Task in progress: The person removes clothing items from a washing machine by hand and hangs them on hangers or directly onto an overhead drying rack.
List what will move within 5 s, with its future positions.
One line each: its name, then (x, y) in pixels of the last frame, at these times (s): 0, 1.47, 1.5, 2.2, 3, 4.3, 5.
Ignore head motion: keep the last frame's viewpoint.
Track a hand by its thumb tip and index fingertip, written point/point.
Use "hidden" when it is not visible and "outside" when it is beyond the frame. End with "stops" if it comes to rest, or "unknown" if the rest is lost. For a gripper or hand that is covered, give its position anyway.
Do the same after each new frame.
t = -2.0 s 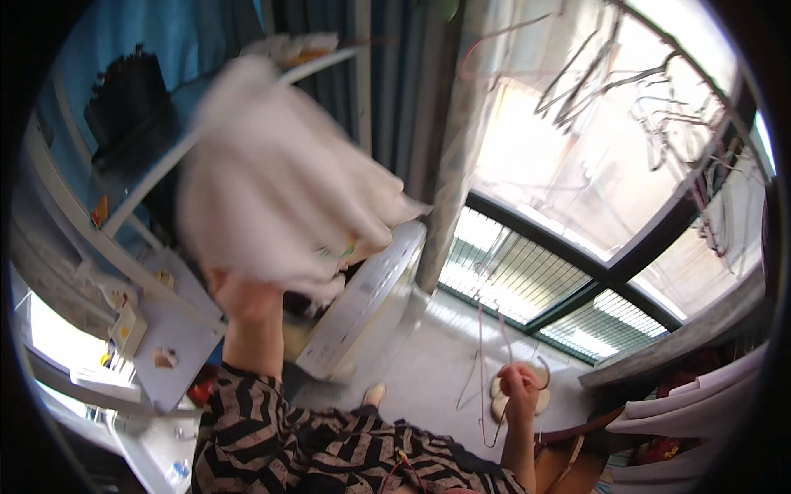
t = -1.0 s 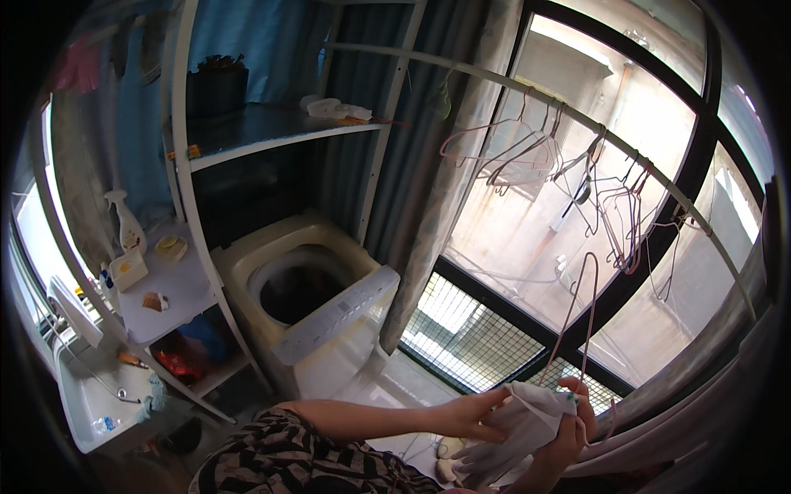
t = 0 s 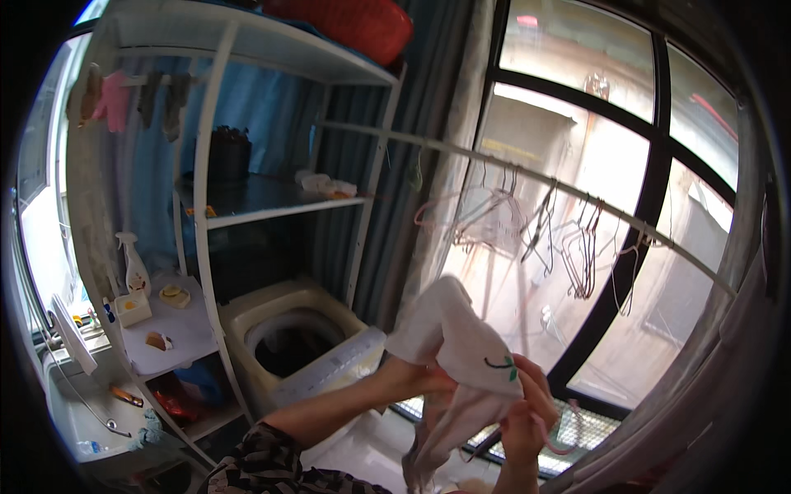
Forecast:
white floral-print cloth: (455, 358) (265, 272) (274, 269) (586, 408) (664, 300) (670, 304) (660, 313)
pink wire hanger: (525, 333) (578, 372) (580, 370) (657, 418) (690, 427) hidden (713, 343)
left hand: (462, 379)/(464, 327) (357, 329)/(349, 304) (366, 330)/(359, 306) (560, 395)/(566, 382) (689, 275)/(685, 266) (702, 263)/(688, 268) (692, 247)/(678, 245)
right hand: (519, 399)/(508, 367) (592, 396)/(594, 377) (590, 395)/(593, 376) (646, 416)/(648, 404) (687, 437)/(690, 426) (718, 295)/(713, 293) (723, 337)/(722, 329)

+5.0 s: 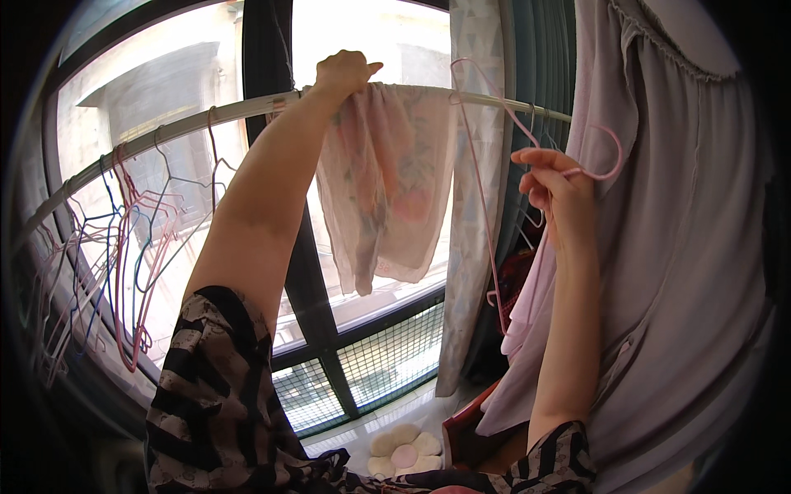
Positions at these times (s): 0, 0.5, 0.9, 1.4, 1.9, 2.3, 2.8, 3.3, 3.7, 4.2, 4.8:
white floral-print cloth: (386, 179) (396, 192) (369, 141) (392, 200) stops
pink wire hanger: (519, 191) (555, 222) (569, 250) (512, 266) (342, 438) (224, 469) (179, 482) outside (214, 493) stops
left hand: (383, 67)/(358, 79) (440, 106)/(455, 105) (470, 83)/(473, 81) (462, 222)/(469, 210) (301, 490)/(300, 481) outside outside outside outside outside outside
right hand: (539, 170)/(526, 159) (579, 214)/(568, 201) (594, 255)/(583, 251) (556, 301)/(552, 304) (377, 440)/(361, 439) (247, 478)/(234, 473) (188, 493)/(184, 493) outside outside outside outside

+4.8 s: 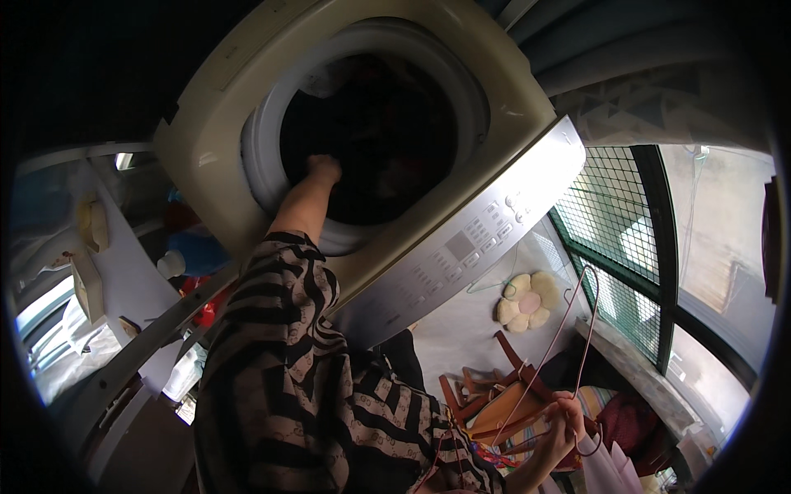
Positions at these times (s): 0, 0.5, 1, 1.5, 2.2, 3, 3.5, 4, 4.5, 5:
pink wire hanger: (562, 364) (558, 371) (561, 383) (550, 412) (538, 481) outside outside (520, 483) (493, 478) (483, 488)
white T-shirt with lettering: hidden (353, 133) (311, 118) (360, 51) outside (541, 485) (522, 479) outside (558, 427) (502, 478)
left hand: (333, 183)/(330, 171) (346, 118)/(332, 119) (268, 86)/(267, 77) outside outside (618, 447)/(626, 430) (498, 458)/(510, 446) outside (517, 434)/(512, 424) outside
right hand: (560, 407)/(559, 402) (552, 409)/(553, 405) (555, 415)/(558, 411) (543, 434)/(545, 433) (530, 482)/(541, 479) outside outside (538, 487)/(545, 479) (502, 482)/(507, 476) (468, 448)/(476, 444)

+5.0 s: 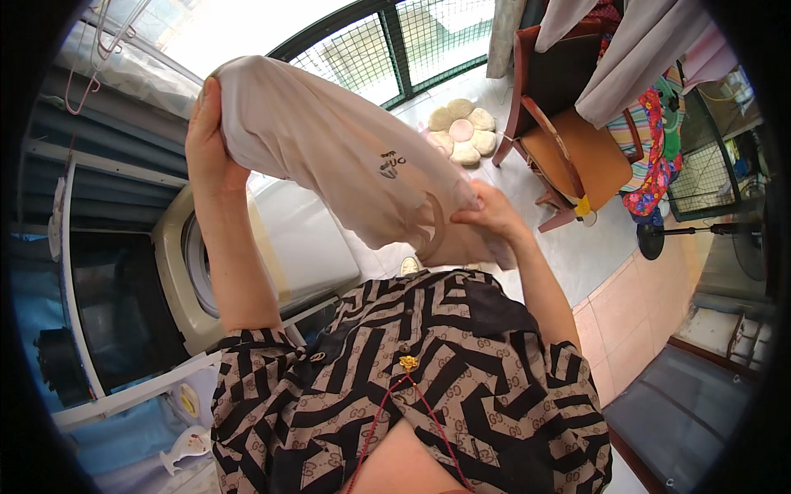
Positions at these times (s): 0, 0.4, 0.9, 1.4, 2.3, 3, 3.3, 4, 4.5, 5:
pink wire hanger: (524, 180) (532, 193) (515, 156) (526, 156) (516, 186) (492, 165) (461, 134) (508, 111) (477, 175) (461, 237)
white T-shirt with lettering: (365, 167) (413, 151) (469, 153) (473, 162) (366, 151) (318, 129) (371, 114) (439, 176) (396, 202) (357, 152)
left hand: (208, 84)/(238, 67) (262, 76)/(271, 75) (404, 160)/(379, 137) (443, 187)/(463, 178) (330, 108)/(341, 116) (339, 144)/(343, 116) (379, 131)/(377, 79) (397, 192)/(389, 194) (352, 180)/(344, 152) (361, 165)/(345, 119)
right hand: (460, 206)/(461, 195) (517, 160)/(500, 147) (535, 108)/(515, 96) (501, 99)/(494, 98) (513, 174)/(507, 168) (489, 167)/(483, 164) (452, 179)/(456, 159) (500, 112)/(499, 114) (484, 201)/(485, 198) (494, 255)/(485, 265)

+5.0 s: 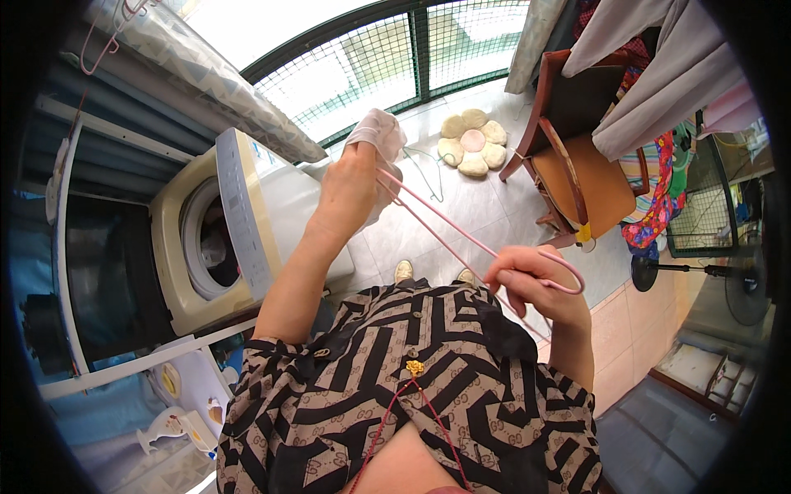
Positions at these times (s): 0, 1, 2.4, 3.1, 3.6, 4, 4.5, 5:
pink wire hanger: (476, 253) (552, 180) (728, 198) (614, 132) (542, 173) (516, 219) (545, 189) (488, 257)
white T-shirt with lettering: (378, 154) (497, 112) (625, 104) (474, 135) (407, 143) (350, 157) (352, 154) (339, 132)
left hand: (381, 168)/(371, 120) (465, 211)/(472, 174) (441, 155)/(448, 157) (391, 202)/(381, 165) (385, 170)/(369, 131) (332, 108)/(344, 79) (296, 105)/(313, 83) (361, 102)/(354, 82)
right hand: (506, 274)/(495, 283) (590, 135)/(571, 136) unknown

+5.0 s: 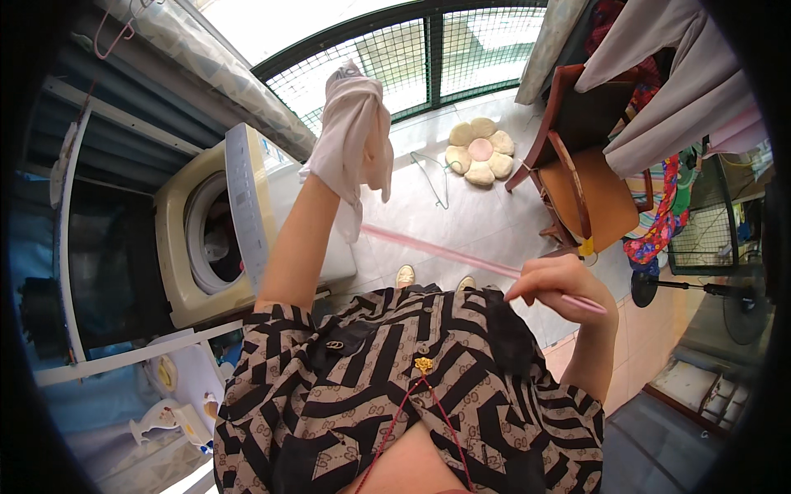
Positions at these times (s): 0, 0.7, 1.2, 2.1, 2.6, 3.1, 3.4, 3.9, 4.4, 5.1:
pink wire hanger: (494, 269) (457, 227) (479, 190) (549, 148) (578, 149) (612, 151) (580, 166) (481, 146) (445, 97) (561, 160)
white T-shirt with lettering: (352, 136) (389, 101) (431, 113) (516, 106) (509, 141) (592, 209) (594, 218) (498, 226) (483, 173) (418, 222)
left hand: (375, 107)/(369, 86) (424, 103)/(414, 60) (459, 111)/(453, 82) (490, 143)/(495, 108) (523, 175)/(527, 129) (487, 270)/(504, 242) (465, 186)/(475, 160) (470, 74)/(493, 92) (381, 10)/(412, 16) (541, 183)/(551, 170)
right hand: (535, 294)/(516, 297) (476, 246)/(459, 247) (484, 197)/(476, 194) (523, 158)/(534, 135) (505, 144)/(520, 119) (595, 129)/(615, 101) (561, 153)/(570, 117) (487, 209)/(482, 187) (526, 240)/(516, 232) (503, 177)/(512, 145)

